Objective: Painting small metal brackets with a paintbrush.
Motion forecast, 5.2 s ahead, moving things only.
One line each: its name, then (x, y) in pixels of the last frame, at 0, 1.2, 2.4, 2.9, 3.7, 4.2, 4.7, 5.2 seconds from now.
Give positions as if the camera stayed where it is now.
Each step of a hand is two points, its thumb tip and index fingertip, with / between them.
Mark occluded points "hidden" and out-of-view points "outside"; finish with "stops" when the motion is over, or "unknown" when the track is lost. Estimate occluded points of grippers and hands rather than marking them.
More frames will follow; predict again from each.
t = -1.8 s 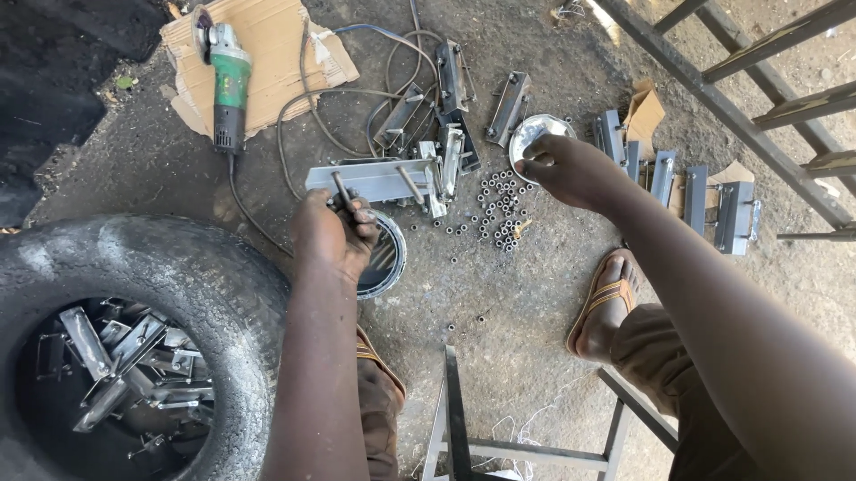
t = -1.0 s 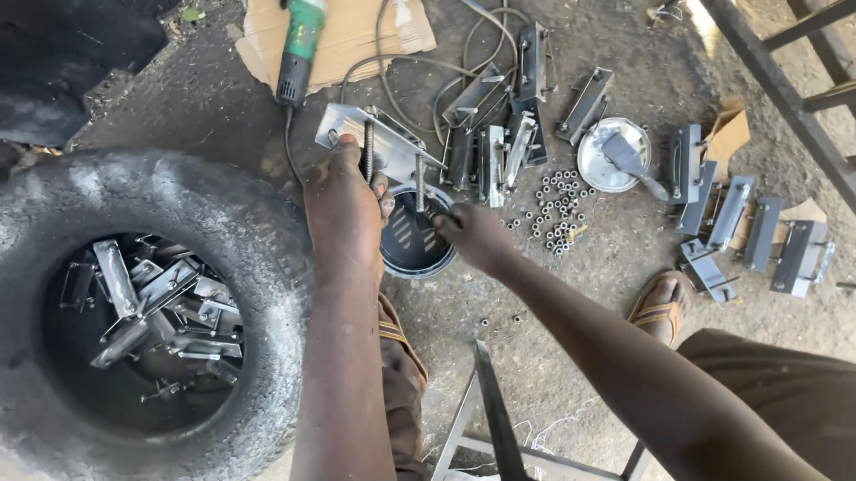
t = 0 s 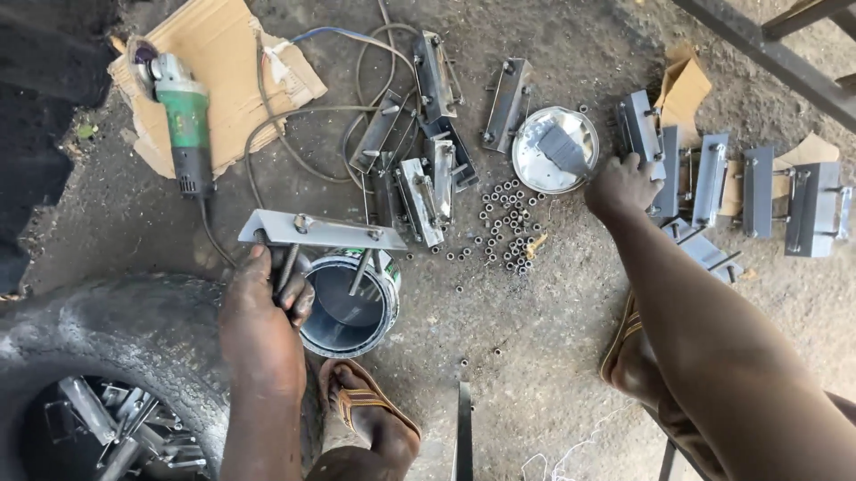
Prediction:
paintbrush coated in grey paint: (578, 160) (217, 378) (303, 334) (430, 247) (496, 199) (516, 186) (444, 219) (315, 297)
grey metal bracket with handle and two bolts: (324, 234) (69, 303) (161, 249) (265, 213) (271, 201) (281, 209) (258, 196) (320, 216)
left hand: (265, 253)/(301, 263) outside/(69, 273) (69, 281)/(151, 228) (159, 225)/(187, 246) (145, 234)/(185, 236) (159, 244)/(200, 247) (139, 231)/(198, 245) (262, 242)/(282, 243)
right hand: (592, 178)/(612, 169) (335, 287)/(348, 282) (410, 223)/(419, 211) (525, 137)/(507, 141) (533, 127)/(529, 124) (542, 119)/(540, 115) (507, 128)/(503, 127) (450, 188)/(456, 162)

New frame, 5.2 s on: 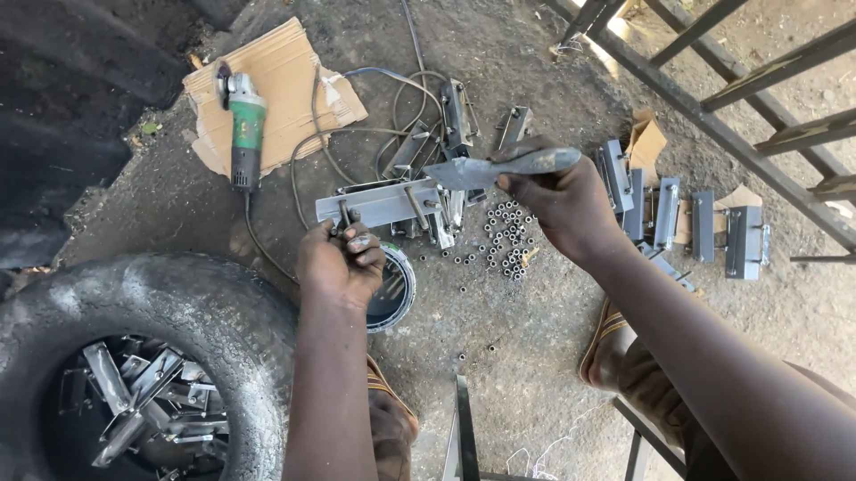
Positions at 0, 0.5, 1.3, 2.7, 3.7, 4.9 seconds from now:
paintbrush coated in grey paint: (498, 168) (485, 187) (491, 172) (505, 158) (579, 144) (492, 206)
grey metal bracket with handle and two bolts: (379, 206) (384, 203) (383, 205) (383, 202) (389, 192) (461, 234)
left hand: (331, 223)/(349, 223) (336, 221)/(356, 216) (338, 223)/(359, 216) (339, 221)/(360, 212) (343, 192)/(375, 208) (393, 206)/(411, 223)
right hand: (492, 182)/(497, 165) (489, 198)/(490, 178) (490, 182)/(491, 165) (501, 168)/(509, 147) (570, 115)/(562, 119) (473, 250)/(477, 202)

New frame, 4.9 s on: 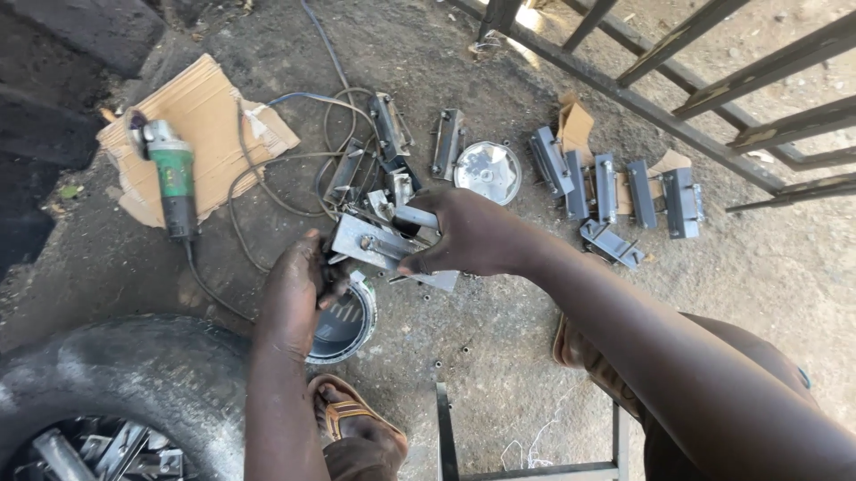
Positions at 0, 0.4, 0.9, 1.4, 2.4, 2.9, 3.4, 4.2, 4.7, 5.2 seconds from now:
paintbrush coated in grey paint: (417, 216) (502, 200) (470, 198) (445, 197) (423, 201) (454, 268) (424, 219) (434, 268) (447, 233) (404, 264)
grey metal bracket with handle and two bolts: (388, 251) (508, 222) (594, 134) (581, 141) stops
metal angle bracket with holes: (400, 188) (400, 188) (400, 188) (400, 188) (397, 195) (362, 264) (358, 235) (340, 257) (357, 263) (312, 256)
bare metal bracket with long bolts: hidden hidden hidden hidden (410, 191) (388, 244) (390, 216) (397, 264) (429, 209) (365, 249)
left hand: (320, 234)/(343, 247) (345, 216)/(359, 239) (390, 231)/(385, 249) (353, 217)/(350, 229) (301, 234)/(312, 240) (325, 256)/(358, 248) (362, 240)/(353, 213) (325, 238)/(334, 223) (357, 249)/(332, 228) (312, 265)/(303, 253)
right hand: (404, 265)/(404, 214) (501, 230)/(516, 220) (590, 148)/(603, 158) (441, 210)/(448, 212) (402, 213)/(411, 208) (414, 273)/(402, 244) (372, 236)/(385, 216) (376, 229)/(387, 250) (393, 199)/(412, 216) (378, 305)/(394, 305)

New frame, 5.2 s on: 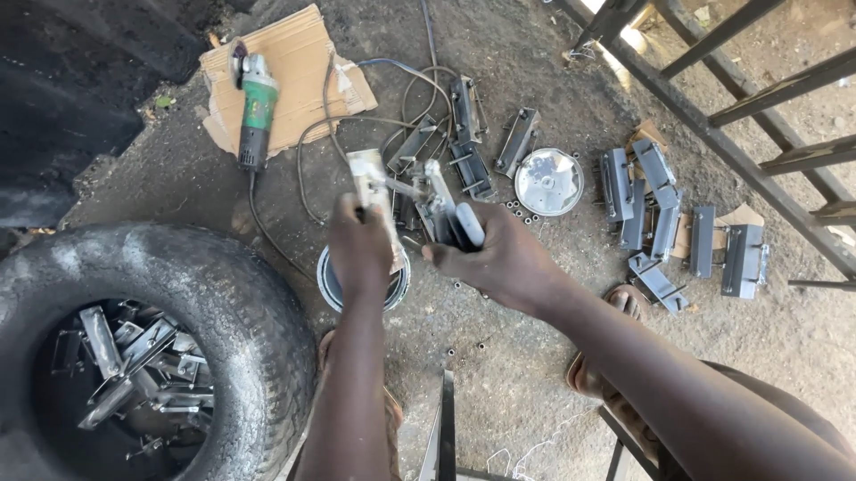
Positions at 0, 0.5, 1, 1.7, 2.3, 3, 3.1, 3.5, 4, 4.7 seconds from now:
paintbrush coated in grey paint: (468, 227) (504, 186) (516, 214) (517, 194) (406, 250) (366, 247) (357, 253) (370, 248) (411, 217) (494, 158)
metal angle bracket with holes: (376, 203) (395, 223) (437, 230) (378, 195) outside outside outside outside (70, 309) (431, 196)
bare metal bracket with long bolts: (436, 203) (466, 183) hidden hidden hidden hidden hidden hidden hidden hidden
left hand: (373, 213)/(366, 200) (400, 205)/(405, 206) (435, 209)/(445, 215) (393, 224)/(396, 235) (160, 290)/(171, 272) (173, 285)/(188, 258) (174, 285)/(187, 258) (198, 273)/(212, 246) (237, 252)/(250, 230) (403, 222)/(411, 210)
right hand: (434, 259)/(448, 263) (479, 201)/(476, 197) (460, 187)/(470, 172) (498, 141)/(485, 153) (396, 234)/(407, 242) (367, 271)/(381, 271) (348, 264)/(369, 265) (374, 254)/(379, 258) (423, 207)/(423, 208) (496, 157)/(495, 152)

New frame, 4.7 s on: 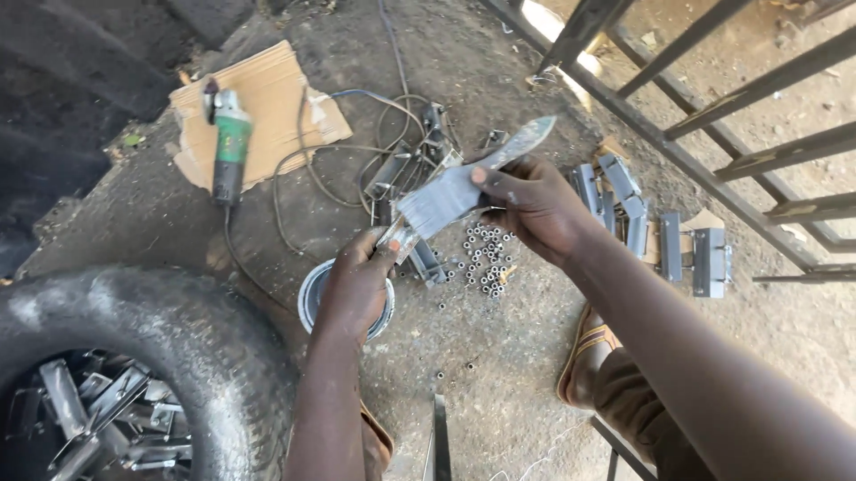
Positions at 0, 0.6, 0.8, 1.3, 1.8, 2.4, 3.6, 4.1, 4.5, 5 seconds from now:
paintbrush coated in grey paint: (471, 178) (472, 159) (518, 126) (500, 137) (486, 142) (412, 197) (488, 133) (439, 172) (465, 148) (514, 113)
metal angle bracket with holes: (415, 218) (415, 212) (413, 210) (389, 223) (383, 221) (380, 218) (385, 222) (384, 207) (389, 220) (393, 220)
left hand: (386, 245)/(393, 232) (391, 247)/(400, 229) (383, 251)/(391, 235) (351, 268)/(361, 246) (346, 260)/(357, 246) (367, 279)/(369, 253) (353, 266)/(350, 247) (344, 253)/(339, 270) (348, 257)/(332, 286) (346, 259)/(329, 287)
right hand: (473, 176)/(471, 172) (468, 158)/(471, 155) (516, 119)/(517, 119) (502, 125)/(502, 126) (490, 138)/(491, 143) (423, 201)/(419, 196) (490, 129)/(485, 130) (441, 175)/(432, 185) (472, 145)/(472, 153) (515, 109)/(522, 111)

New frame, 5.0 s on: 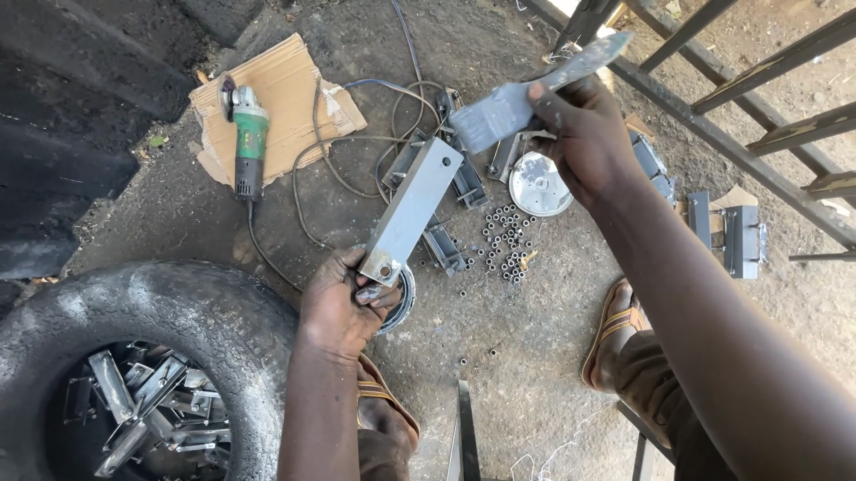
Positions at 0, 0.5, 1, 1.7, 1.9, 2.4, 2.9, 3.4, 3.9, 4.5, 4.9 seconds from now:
paintbrush coated in grey paint: (532, 96) (496, 126) (448, 171) (457, 160) (447, 173) (569, 66) (487, 143) (450, 178) (468, 153) (427, 218) (424, 238)
metal angle bracket with holes: (412, 210) (403, 209) (407, 184) (401, 186) (402, 183) (424, 200) (434, 218) (420, 204) (417, 205) (416, 251) hidden
left hand: (367, 250)/(352, 278) (362, 249)/(351, 278) (368, 237)/(374, 236) (366, 228)/(370, 229) (368, 229)/(372, 230) (373, 244)/(391, 231) (406, 256)/(412, 266) (398, 253)/(402, 255) (392, 249)/(393, 246) (389, 272)/(396, 266) (406, 264)/(412, 265)
right hand: (533, 92)/(540, 93) (502, 124)/(501, 120) (451, 176)/(438, 165) (459, 163)/(450, 150) (454, 181)/(442, 168) (570, 61)/(570, 67) (500, 145)/(484, 146) (457, 184)/(449, 178) (469, 157)/(466, 147) (435, 243)/(434, 220) (434, 251)/(429, 234)

